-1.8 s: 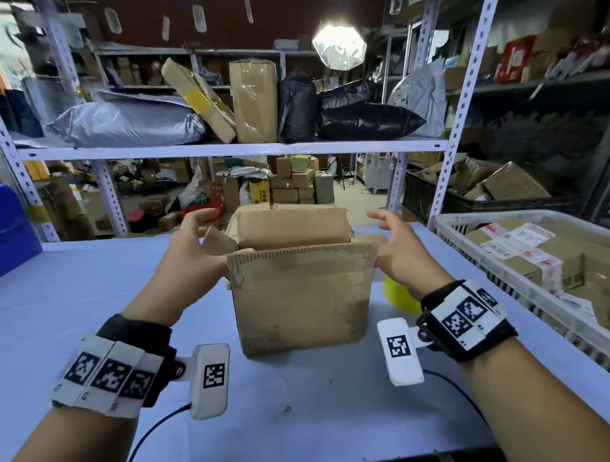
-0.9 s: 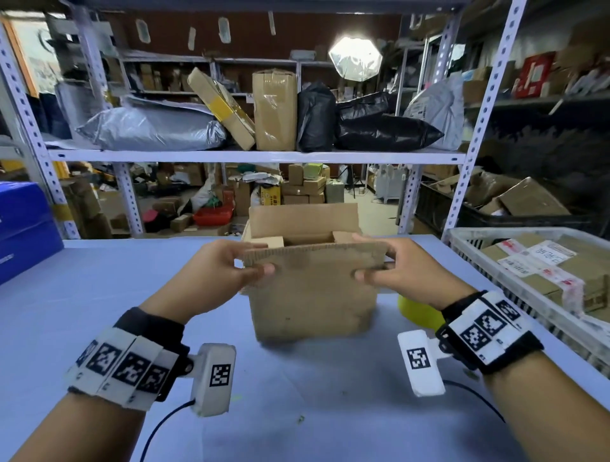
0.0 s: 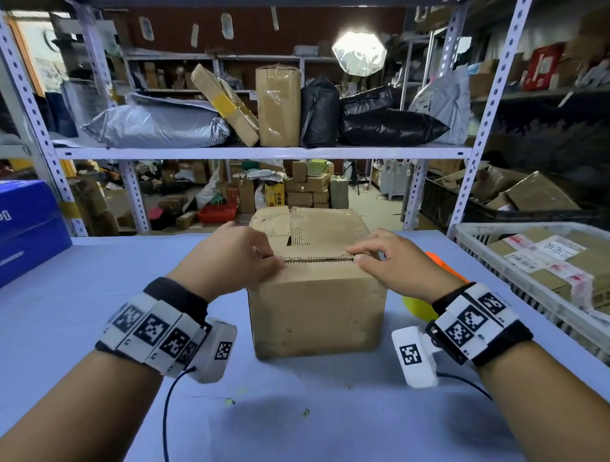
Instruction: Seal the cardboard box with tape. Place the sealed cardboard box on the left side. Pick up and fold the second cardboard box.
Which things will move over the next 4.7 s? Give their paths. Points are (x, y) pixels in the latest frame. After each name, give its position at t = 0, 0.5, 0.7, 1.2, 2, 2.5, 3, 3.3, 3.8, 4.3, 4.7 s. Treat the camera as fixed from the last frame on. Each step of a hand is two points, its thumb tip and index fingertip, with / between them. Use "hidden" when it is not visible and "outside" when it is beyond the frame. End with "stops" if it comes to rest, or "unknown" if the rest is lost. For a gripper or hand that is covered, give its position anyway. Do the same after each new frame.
plain cardboard box: (317, 301) (317, 306) (317, 306) (312, 297) (125, 233) (146, 229) (173, 227) (156, 224) stops
cardboard box with white label: hidden hidden hidden hidden (303, 232) (303, 232) (303, 232) (305, 231) (310, 220) (317, 198) (316, 241)
left hand: (286, 257)/(270, 261) (329, 300)/(314, 238) (320, 305)/(313, 237) (286, 306)/(307, 250) (129, 231)/(106, 212) (152, 222)/(127, 207) (181, 226)/(157, 210) (228, 214)/(227, 212) (259, 223)/(249, 231) (275, 197)/(236, 177) (278, 241)/(274, 196)
right hand: (354, 254)/(344, 249) (310, 266)/(316, 237) (311, 294)/(311, 239) (340, 262)/(323, 251) (310, 249)/(323, 233) (318, 243)/(340, 230) (318, 242)/(343, 229) (329, 245)/(354, 229) (353, 229)/(365, 203) (364, 216)/(364, 193) (353, 224)/(370, 179)

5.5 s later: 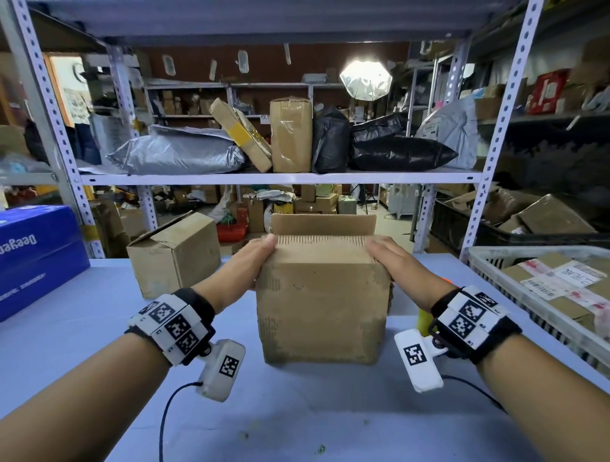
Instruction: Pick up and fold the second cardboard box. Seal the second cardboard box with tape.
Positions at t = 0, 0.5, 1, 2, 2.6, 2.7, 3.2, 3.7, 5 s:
cardboard box with white label: (323, 295) (329, 304) (334, 310) stops
orange tape dispenser with yellowish tape roll: (428, 316) (428, 316) (428, 316) (447, 319) (421, 223) (421, 199) (374, 212) (368, 213) (361, 211)
left hand: (274, 230)/(285, 241) (279, 248)/(284, 227) (291, 249)/(307, 249) (348, 300)/(349, 243) (349, 298)/(349, 243) (347, 298)/(348, 243) (341, 276)/(339, 247) (314, 180)/(321, 204) (304, 196)/(310, 202)
right hand: (365, 235)/(355, 236) (366, 245)/(376, 213) (377, 252)/(365, 252) (445, 304)/(458, 304) (425, 233)/(419, 220) (421, 209)/(416, 198) (393, 201)/(374, 185) (378, 208)/(361, 185) (375, 205)/(355, 179)

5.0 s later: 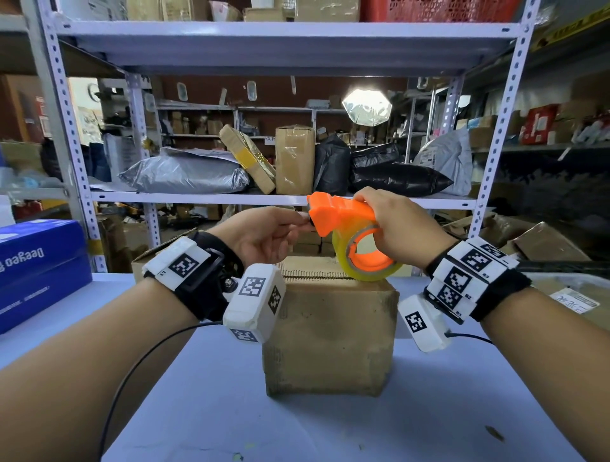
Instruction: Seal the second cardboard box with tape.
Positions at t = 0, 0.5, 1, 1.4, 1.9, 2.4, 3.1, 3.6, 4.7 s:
orange tape dispenser with yellowish tape roll: (358, 236) (362, 214) (372, 230) (386, 246) (382, 247) (383, 248) (384, 247) (384, 247) (391, 259)
left hand: (306, 220)/(311, 226) (282, 190)/(286, 193) (245, 215)/(250, 219) (243, 251)/(239, 261) (260, 289)/(259, 300) (274, 306)/(274, 324) (283, 228)/(292, 243) (347, 295)/(321, 240) (341, 317)/(323, 257)
right hand: (372, 231)/(354, 205) (387, 207)/(360, 180) (394, 217)/(366, 198) (394, 228)/(368, 211) (388, 232)/(362, 217) (388, 231)/(363, 215) (391, 235)/(367, 214) (393, 236)/(365, 216) (396, 238)/(370, 232)

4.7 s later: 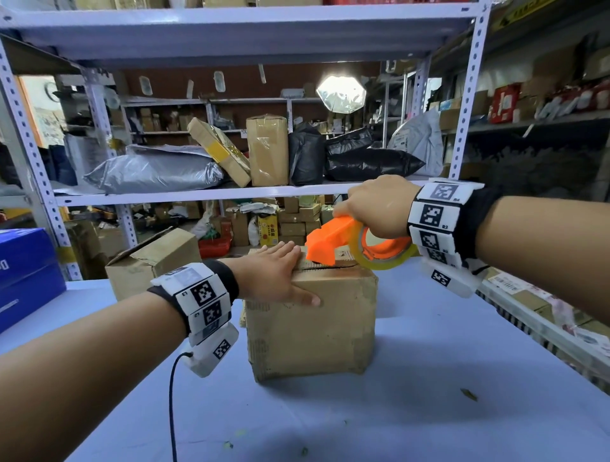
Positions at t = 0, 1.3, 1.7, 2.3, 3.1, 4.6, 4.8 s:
orange tape dispenser with yellowish tape roll: (364, 241) (397, 310) (398, 314) (397, 317) (422, 308) (408, 346) (408, 346)
left hand: (320, 301)/(301, 245) (357, 301)/(360, 252) (307, 300)/(293, 248) (367, 306)/(361, 250) (363, 302)/(360, 251) (347, 290)/(343, 244) (354, 287)/(342, 249)
right hand: (369, 221)/(344, 217) (386, 317)/(379, 283) (396, 311)/(380, 287) (398, 311)/(379, 284) (420, 287)/(392, 280) (333, 235)/(331, 242) (333, 244)/(333, 251)

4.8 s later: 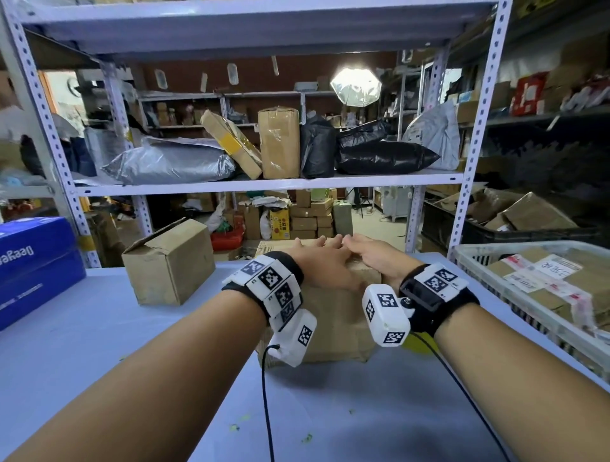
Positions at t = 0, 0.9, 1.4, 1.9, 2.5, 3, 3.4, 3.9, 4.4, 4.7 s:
cardboard box with white label: (326, 310) (317, 305) (319, 305) (317, 305) (308, 260) (313, 275) (308, 305) (306, 307) (309, 314) (309, 313)
left hand: (362, 279)/(351, 241) (301, 253)/(268, 249) (299, 254)/(275, 255) (279, 254)/(280, 245) (246, 220)/(259, 200) (243, 231)/(251, 252) (256, 251)/(244, 256) (254, 269)/(251, 281) (274, 287)/(268, 245) (280, 289)/(276, 257)
right hand: (342, 237)/(342, 244) (331, 251)/(335, 259) (327, 255)/(335, 266) (354, 250)/(351, 268) (357, 223)/(355, 210) (377, 206)/(366, 218) (359, 244)/(357, 242) (362, 267)/(358, 274) (330, 280)/(329, 231) (326, 272)/(332, 238)

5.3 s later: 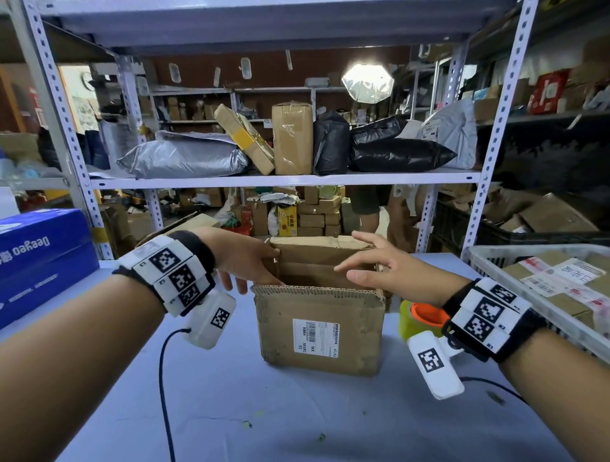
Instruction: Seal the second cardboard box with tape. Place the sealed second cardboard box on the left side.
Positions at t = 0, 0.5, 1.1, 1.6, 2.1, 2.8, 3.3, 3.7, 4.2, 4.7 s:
cardboard box with white label: (321, 312) (319, 308) (317, 305) (317, 314) (314, 317) (296, 270) (229, 241) (228, 257) (221, 247) (221, 247)
left hand: (288, 284)/(285, 250) (285, 281)/(292, 235) (279, 271)/(286, 283) (284, 278)/(284, 275) (324, 312)/(311, 258) (272, 253)/(289, 223) (238, 231)/(220, 209) (246, 245)/(221, 241) (273, 237)/(265, 226) (301, 273)/(277, 268)
right hand: (349, 275)/(334, 270) (340, 258)/(348, 237) (363, 278)/(346, 270) (347, 269)/(344, 270) (307, 283)/(307, 264) (341, 237)/(335, 213) (337, 263)/(347, 255) (335, 283)/(349, 266) (362, 276)/(372, 271) (372, 281)/(375, 280)

